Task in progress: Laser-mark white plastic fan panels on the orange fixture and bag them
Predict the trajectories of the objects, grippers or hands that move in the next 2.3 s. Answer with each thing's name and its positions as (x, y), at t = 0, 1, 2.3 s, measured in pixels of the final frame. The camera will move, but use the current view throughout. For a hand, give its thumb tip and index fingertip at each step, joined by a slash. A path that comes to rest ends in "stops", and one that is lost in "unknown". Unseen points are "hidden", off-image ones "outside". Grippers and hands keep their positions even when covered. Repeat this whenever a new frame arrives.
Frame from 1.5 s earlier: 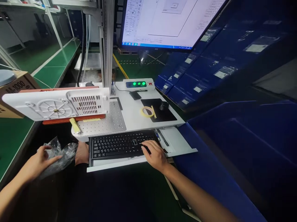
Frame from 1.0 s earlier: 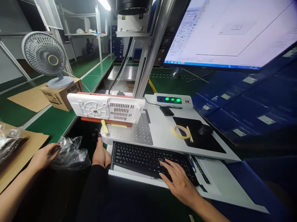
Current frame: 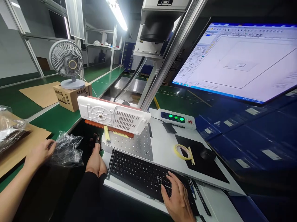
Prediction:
clear plastic bag: (67, 150) (65, 153) (66, 156)
left hand: (57, 142)/(55, 144) (58, 146)/(55, 148) (61, 147)/(59, 147)
right hand: (163, 185)/(165, 176) (165, 183)/(172, 171) (155, 142)/(156, 140)

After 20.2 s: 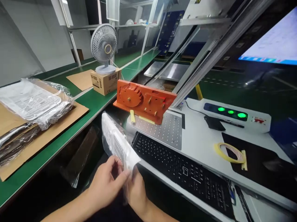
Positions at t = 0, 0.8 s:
white plastic fan panel: (120, 145) (111, 176)
clear plastic bag: (116, 142) (108, 168)
left hand: (128, 172)/(121, 173) (101, 168)/(95, 160)

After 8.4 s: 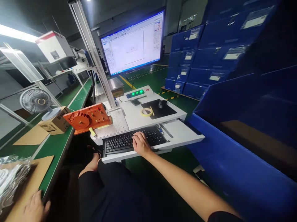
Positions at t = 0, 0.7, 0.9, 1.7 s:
white sliding tray with black keyboard: (146, 141) (143, 135) (143, 135) (137, 138)
left hand: (46, 200)/(40, 190) (50, 198)/(41, 193) (50, 200)/(42, 194) (125, 171)/(127, 173)
right hand: (135, 140)/(131, 138) (130, 133)/(129, 127) (130, 133)/(129, 128) (131, 131)/(132, 129)

